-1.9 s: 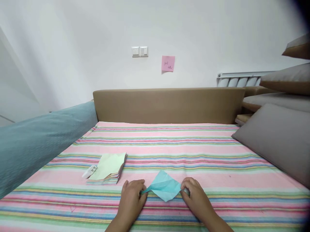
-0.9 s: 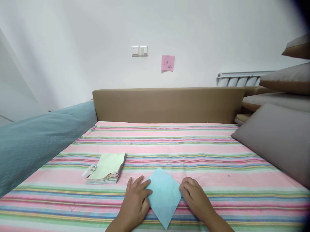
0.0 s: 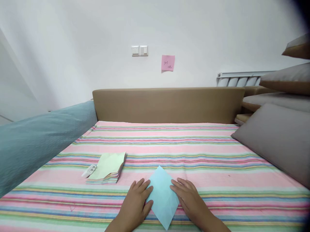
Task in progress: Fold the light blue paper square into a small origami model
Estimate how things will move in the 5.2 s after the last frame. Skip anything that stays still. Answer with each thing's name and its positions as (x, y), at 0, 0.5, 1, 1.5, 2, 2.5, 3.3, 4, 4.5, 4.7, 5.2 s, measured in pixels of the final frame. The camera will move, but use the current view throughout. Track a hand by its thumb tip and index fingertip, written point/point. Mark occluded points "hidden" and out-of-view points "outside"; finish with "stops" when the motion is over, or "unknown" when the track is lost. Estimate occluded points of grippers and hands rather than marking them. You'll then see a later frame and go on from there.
light blue origami paper: (163, 194) (163, 194) (163, 194) (163, 193) (163, 192) (163, 186) (162, 184) (163, 190) stops
left hand: (149, 202)/(154, 188) (154, 225)/(154, 188) (150, 218)/(154, 188) (150, 213)/(153, 187) (146, 197)/(153, 186) (148, 189)/(151, 187) (148, 176)/(146, 182) (149, 191)/(147, 173) (150, 188)/(147, 172) (151, 187)/(146, 171) (155, 193)/(155, 184)
right hand: (179, 195)/(169, 187) (177, 193)/(169, 187) (177, 193)/(171, 187) (184, 205)/(173, 187) (182, 196)/(173, 186) (180, 187)/(175, 183) (180, 178)/(180, 171) (176, 188)/(172, 183) (170, 195)/(163, 188) stops

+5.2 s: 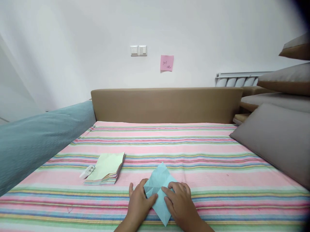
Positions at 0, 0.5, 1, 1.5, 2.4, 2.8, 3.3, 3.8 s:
light blue origami paper: (160, 189) (163, 195) (162, 200) (163, 199) (166, 199) stops
left hand: (154, 194)/(153, 184) (155, 200)/(160, 192) (155, 207)/(162, 198) (172, 225)/(164, 200) (161, 197)/(160, 205) (158, 195)/(160, 204) (156, 193)/(160, 200) (156, 193)/(160, 196)
right hand: (167, 196)/(161, 189) (167, 197)/(161, 189) (167, 197)/(162, 191) (169, 197)/(167, 200) (173, 192)/(170, 189) (176, 190)/(174, 178) (175, 187)/(180, 171) (173, 188)/(176, 173)

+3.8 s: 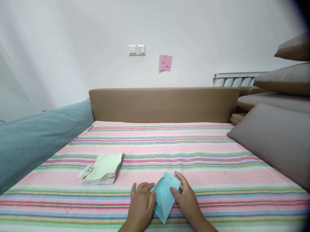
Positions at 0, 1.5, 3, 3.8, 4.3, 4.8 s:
light blue origami paper: (165, 197) (164, 196) (162, 201) (162, 203) stops
left hand: (154, 192)/(159, 195) (154, 191)/(158, 189) (154, 191)/(160, 193) (153, 207)/(160, 191) (151, 208)/(162, 191) (147, 213)/(162, 193)
right hand: (172, 186)/(175, 172) (169, 190)/(167, 181) (178, 212)/(168, 206) (172, 204)/(163, 185) (176, 205)/(161, 195) (178, 204)/(163, 197)

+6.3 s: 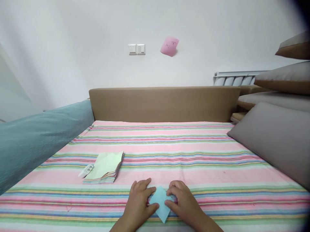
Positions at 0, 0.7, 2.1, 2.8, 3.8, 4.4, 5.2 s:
light blue origami paper: (162, 202) (162, 204) (163, 196) (162, 196) (162, 192) (162, 193) (162, 195)
left hand: (155, 208)/(157, 190) (155, 203)/(157, 192) (155, 206)/(163, 197) (155, 210)/(163, 198) (153, 211)/(160, 187) (153, 212)/(161, 197) (156, 210)/(162, 204)
right hand: (168, 202)/(165, 194) (166, 195)/(162, 193) (167, 186)/(161, 183) (166, 193)/(159, 181) (169, 211)/(159, 206) (172, 211)/(167, 214) (167, 191)/(167, 189)

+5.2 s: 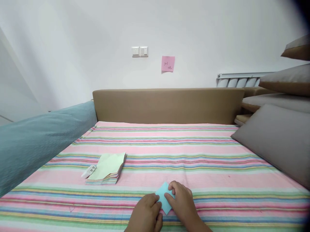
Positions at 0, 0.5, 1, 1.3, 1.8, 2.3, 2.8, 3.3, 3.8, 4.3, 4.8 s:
left hand: (158, 213)/(164, 207) (159, 214)/(164, 207) (158, 213)/(164, 207) (159, 214)/(164, 206) (150, 216)/(159, 200) (150, 215)/(160, 200) (156, 199)/(158, 190) (158, 201)/(159, 192) stops
right hand: (169, 194)/(169, 192) (177, 194)/(170, 191) (170, 196)/(159, 188) (173, 191)/(164, 182) (171, 207)/(158, 205) (174, 210)/(164, 215) (166, 193)/(165, 196) (166, 194)/(167, 194) (176, 193)/(175, 193) (175, 192)/(172, 190) (172, 190)/(170, 186)

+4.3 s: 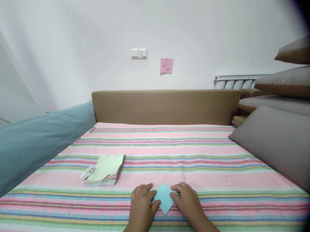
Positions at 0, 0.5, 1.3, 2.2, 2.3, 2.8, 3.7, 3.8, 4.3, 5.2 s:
left hand: (157, 201)/(158, 193) (157, 201)/(157, 193) (156, 199)/(157, 196) (156, 199)/(157, 195) (152, 198)/(157, 194) (147, 201)/(156, 194) (147, 199)/(156, 193) (147, 199)/(156, 193) (158, 200)/(157, 194) (157, 202)/(157, 195)
right hand: (174, 193)/(171, 190) (170, 190)/(169, 186) (166, 190)/(161, 186) (168, 195)/(160, 192) (168, 200)/(159, 199) (171, 207)/(160, 211) (171, 198)/(163, 196) (172, 198)/(165, 195) (172, 192)/(171, 196) (168, 190)/(162, 182)

